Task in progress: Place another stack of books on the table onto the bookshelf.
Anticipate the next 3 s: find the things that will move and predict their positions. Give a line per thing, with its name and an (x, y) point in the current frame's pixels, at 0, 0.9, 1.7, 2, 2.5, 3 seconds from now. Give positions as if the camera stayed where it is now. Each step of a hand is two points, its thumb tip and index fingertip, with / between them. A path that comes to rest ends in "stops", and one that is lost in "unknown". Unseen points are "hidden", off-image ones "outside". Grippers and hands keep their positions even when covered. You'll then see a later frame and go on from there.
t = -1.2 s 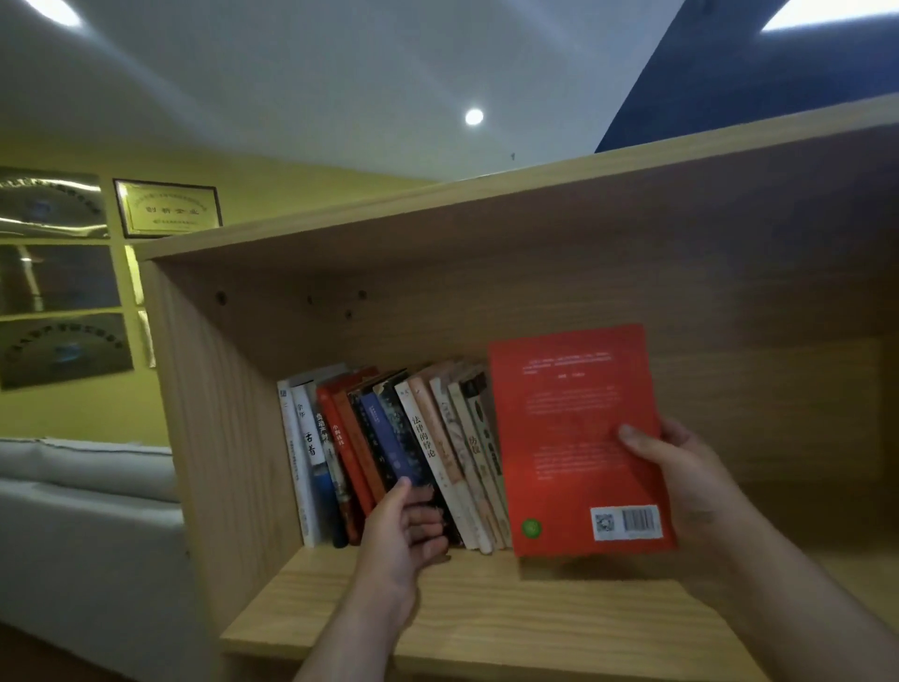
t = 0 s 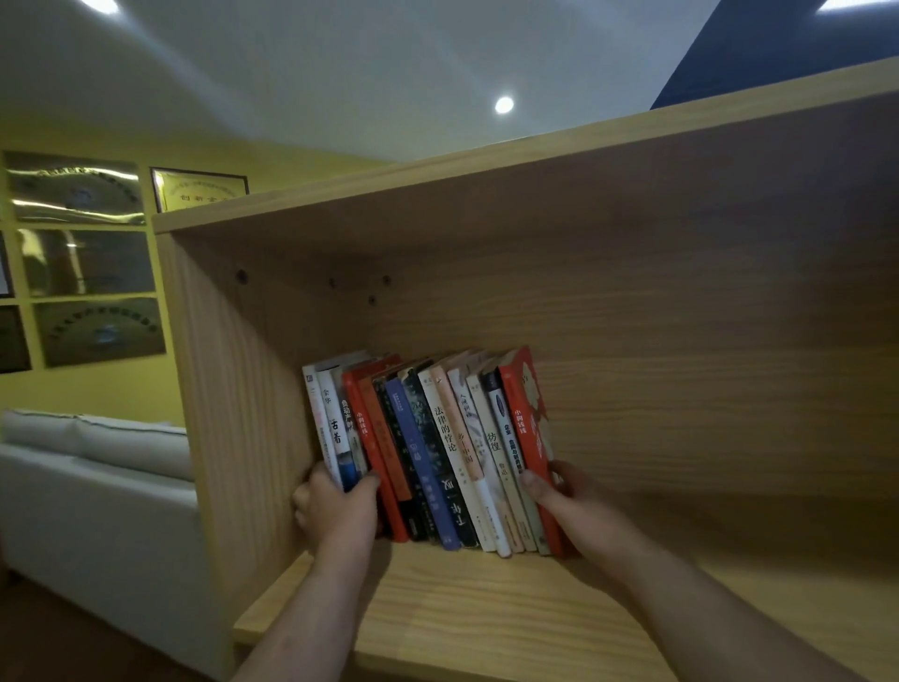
red paperback book: (535, 450) (508, 450) (504, 449) (503, 447) (505, 448) (487, 454)
row of assorted books: (426, 454) (410, 453) (404, 455) stops
left hand: (375, 470)/(346, 464) (443, 482)/(342, 423) (445, 490)/(342, 422) (449, 492)/(341, 423) (410, 541)/(386, 482) (410, 543)/(385, 483)
right hand: (515, 469)/(522, 466) (484, 459)/(494, 431) (478, 516)/(493, 437) (475, 515)/(494, 435) (479, 488)/(502, 439) (536, 464)/(516, 424)

